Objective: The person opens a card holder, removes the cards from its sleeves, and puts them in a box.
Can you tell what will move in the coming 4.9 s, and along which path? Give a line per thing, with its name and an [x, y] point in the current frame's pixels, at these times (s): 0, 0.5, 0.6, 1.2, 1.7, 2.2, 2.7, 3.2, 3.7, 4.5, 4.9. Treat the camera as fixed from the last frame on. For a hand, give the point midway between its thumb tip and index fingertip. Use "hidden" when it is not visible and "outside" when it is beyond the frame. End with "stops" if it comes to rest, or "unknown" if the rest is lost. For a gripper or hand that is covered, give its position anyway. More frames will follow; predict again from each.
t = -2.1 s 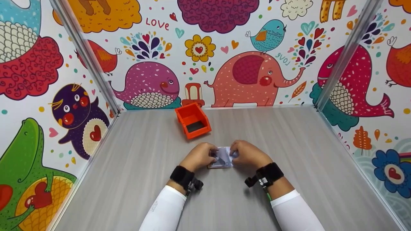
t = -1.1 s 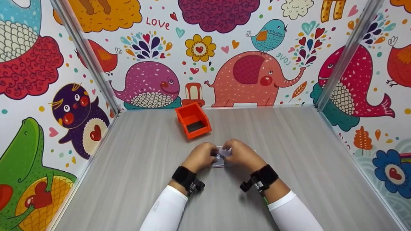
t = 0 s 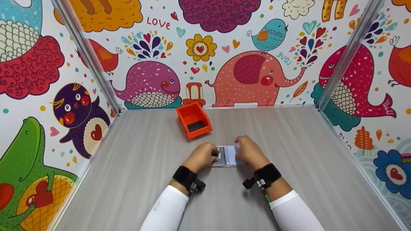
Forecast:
black VIP card: [220, 156] [220, 156] [220, 156] [222, 155] [222, 155] [222, 154] [224, 154] [229, 150] [230, 142] [225, 141] [224, 142]
left hand: [218, 161] [217, 160] [216, 160] [217, 161] [217, 161] [218, 161] [218, 162] [218, 162] [219, 158] [220, 144] [220, 144]
right hand: [237, 152] [233, 159] [234, 159] [232, 156] [228, 152] [226, 154] [225, 154] [231, 152] [234, 145] [228, 145] [227, 145]

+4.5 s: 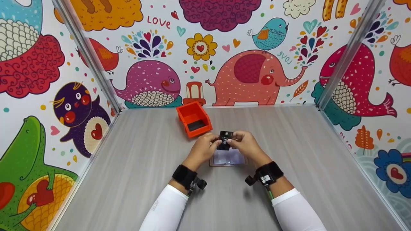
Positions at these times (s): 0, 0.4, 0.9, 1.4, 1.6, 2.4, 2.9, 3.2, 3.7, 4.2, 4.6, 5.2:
black VIP card: [225, 141] [224, 141] [220, 137] [215, 133] [213, 132] [202, 123] [204, 124] [205, 124] [201, 123] [198, 124] stops
left hand: [221, 143] [221, 143] [216, 139] [212, 136] [210, 135] [201, 128] [200, 127] [201, 128] [200, 130] [207, 132] [217, 151] [216, 154]
right hand: [229, 144] [227, 144] [229, 146] [231, 156] [233, 158] stops

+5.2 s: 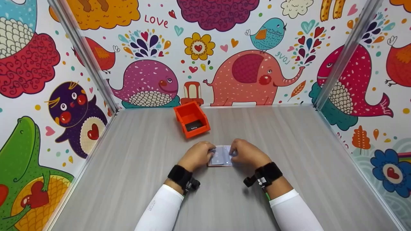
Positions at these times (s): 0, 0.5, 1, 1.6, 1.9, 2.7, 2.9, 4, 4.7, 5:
left hand: [214, 154] [215, 155] [216, 157] [215, 157] [215, 157] [213, 159] [214, 159] [212, 162] [214, 163] [215, 163]
right hand: [232, 160] [233, 160] [232, 160] [220, 159] [221, 162] [235, 149] [237, 149] [225, 154] stops

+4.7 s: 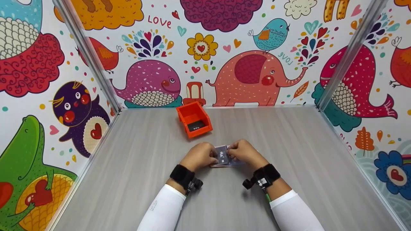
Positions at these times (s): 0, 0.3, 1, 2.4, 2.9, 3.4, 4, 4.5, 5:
black VIP card: [222, 155] [222, 155] [224, 153] [225, 142] [223, 143] [218, 136] [206, 126] [202, 120] [204, 124]
left hand: [217, 163] [217, 163] [216, 165] [218, 142] [219, 143] [216, 139] [204, 130] [198, 126] [198, 127]
right hand: [227, 155] [226, 153] [225, 155] [228, 146] [227, 148] [227, 147] [233, 159] stops

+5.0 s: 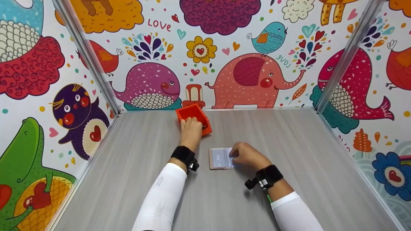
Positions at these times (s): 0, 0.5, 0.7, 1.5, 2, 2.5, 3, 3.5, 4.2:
black VIP card: [204, 126] [200, 124] [199, 124] [195, 128] stops
left hand: [198, 129] [200, 133] [200, 134] [212, 153] [215, 159] [215, 159] [216, 159] [218, 162] [217, 163]
right hand: [233, 162] [233, 162] [233, 162] [233, 162] [233, 162] [233, 162] [233, 162] [228, 156] [224, 159]

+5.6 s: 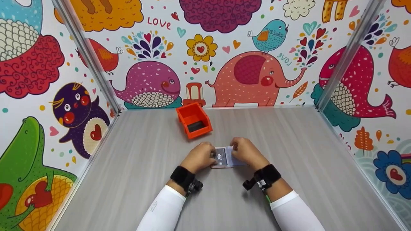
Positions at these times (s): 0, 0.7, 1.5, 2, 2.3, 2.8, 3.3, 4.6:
black VIP card: [220, 157] [222, 157] [223, 157] [224, 156] [224, 156] [226, 155] [232, 144] [220, 140]
left hand: [215, 163] [217, 165] [219, 165] [218, 166] [218, 166] [217, 166] [216, 164] [217, 141]
right hand: [232, 152] [228, 155] [227, 157] [228, 156] [227, 157] [229, 156] [235, 146] [226, 147]

